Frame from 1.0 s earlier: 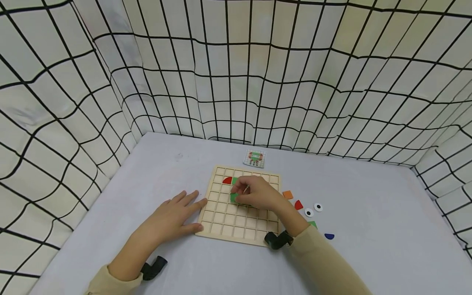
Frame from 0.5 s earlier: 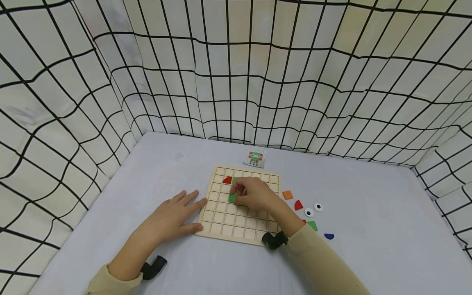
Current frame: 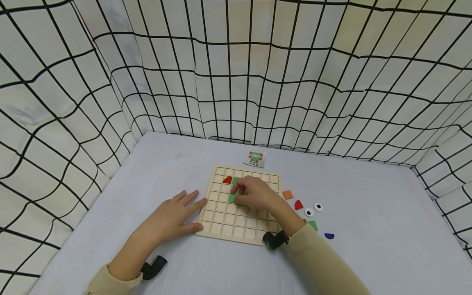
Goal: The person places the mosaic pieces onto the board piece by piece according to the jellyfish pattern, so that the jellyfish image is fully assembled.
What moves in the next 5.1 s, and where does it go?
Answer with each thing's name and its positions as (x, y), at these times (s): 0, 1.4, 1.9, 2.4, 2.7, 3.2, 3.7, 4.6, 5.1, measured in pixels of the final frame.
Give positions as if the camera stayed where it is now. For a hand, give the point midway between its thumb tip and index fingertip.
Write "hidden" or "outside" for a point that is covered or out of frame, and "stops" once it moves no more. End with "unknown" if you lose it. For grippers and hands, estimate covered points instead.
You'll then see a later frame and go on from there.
red quarter-circle tile: (299, 205) (297, 204) (295, 203) (283, 199) (274, 195) (260, 194) (248, 193) (226, 195) (224, 196)
right hand: (225, 196) (290, 206) (287, 206) (275, 200) (264, 195) (251, 192) (240, 191) (218, 193) (216, 194)

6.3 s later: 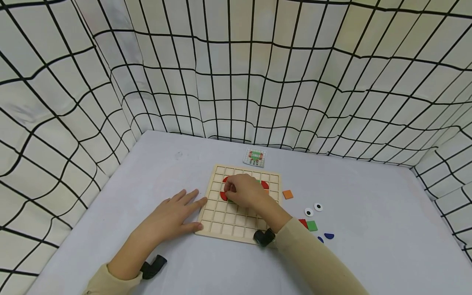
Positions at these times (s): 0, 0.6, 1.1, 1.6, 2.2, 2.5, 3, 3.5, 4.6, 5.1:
orange square tile: (288, 194) (288, 194) (288, 194) (288, 194) (287, 194) (288, 196) (287, 195) (280, 190) (242, 188) (229, 186)
right hand: (218, 193) (219, 196) (256, 187) (274, 186) (274, 193) (276, 197) (276, 196) (269, 189) (233, 185) (219, 185)

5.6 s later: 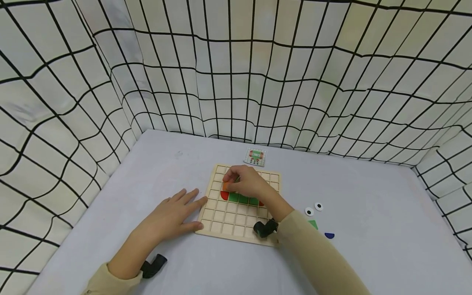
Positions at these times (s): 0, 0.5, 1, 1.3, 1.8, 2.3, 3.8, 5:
round white eye tile: (319, 206) (319, 206) (319, 206) (319, 206) (319, 206) hidden (319, 206) (275, 191)
right hand: (216, 185) (216, 185) (217, 184) (218, 183) (243, 182) (276, 185) (305, 204) (264, 189)

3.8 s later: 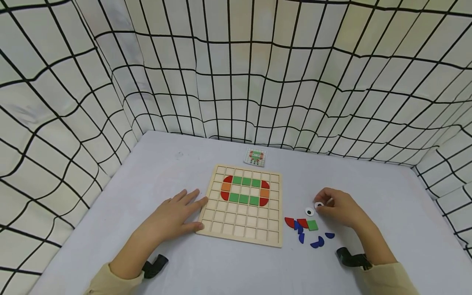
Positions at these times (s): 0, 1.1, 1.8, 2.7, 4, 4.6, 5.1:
round white eye tile: (319, 206) (275, 191) (261, 189) (255, 192) stops
right hand: (305, 204) (264, 190) (249, 187) (246, 184) (270, 197) (292, 198) (296, 209)

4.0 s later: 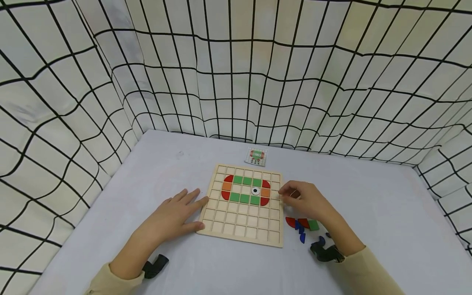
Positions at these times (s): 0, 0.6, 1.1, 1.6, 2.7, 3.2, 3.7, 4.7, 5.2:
round white eye tile: (310, 212) (310, 212) (310, 212) (310, 211) (288, 193) (264, 183) (245, 181) (237, 188) (236, 188)
right hand: (271, 196) (293, 197) (297, 209) (296, 212) (274, 192) (251, 183) (236, 179) (227, 185) (228, 186)

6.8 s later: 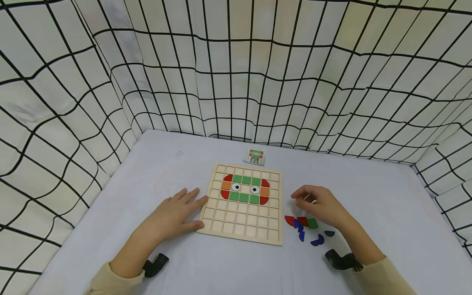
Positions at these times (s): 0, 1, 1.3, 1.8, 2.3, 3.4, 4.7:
green square tile: (312, 223) (312, 222) (311, 221) (300, 214) (286, 211) (263, 201) (247, 205)
right hand: (284, 201) (298, 223) (299, 221) (287, 214) (274, 210) (253, 197) (238, 203)

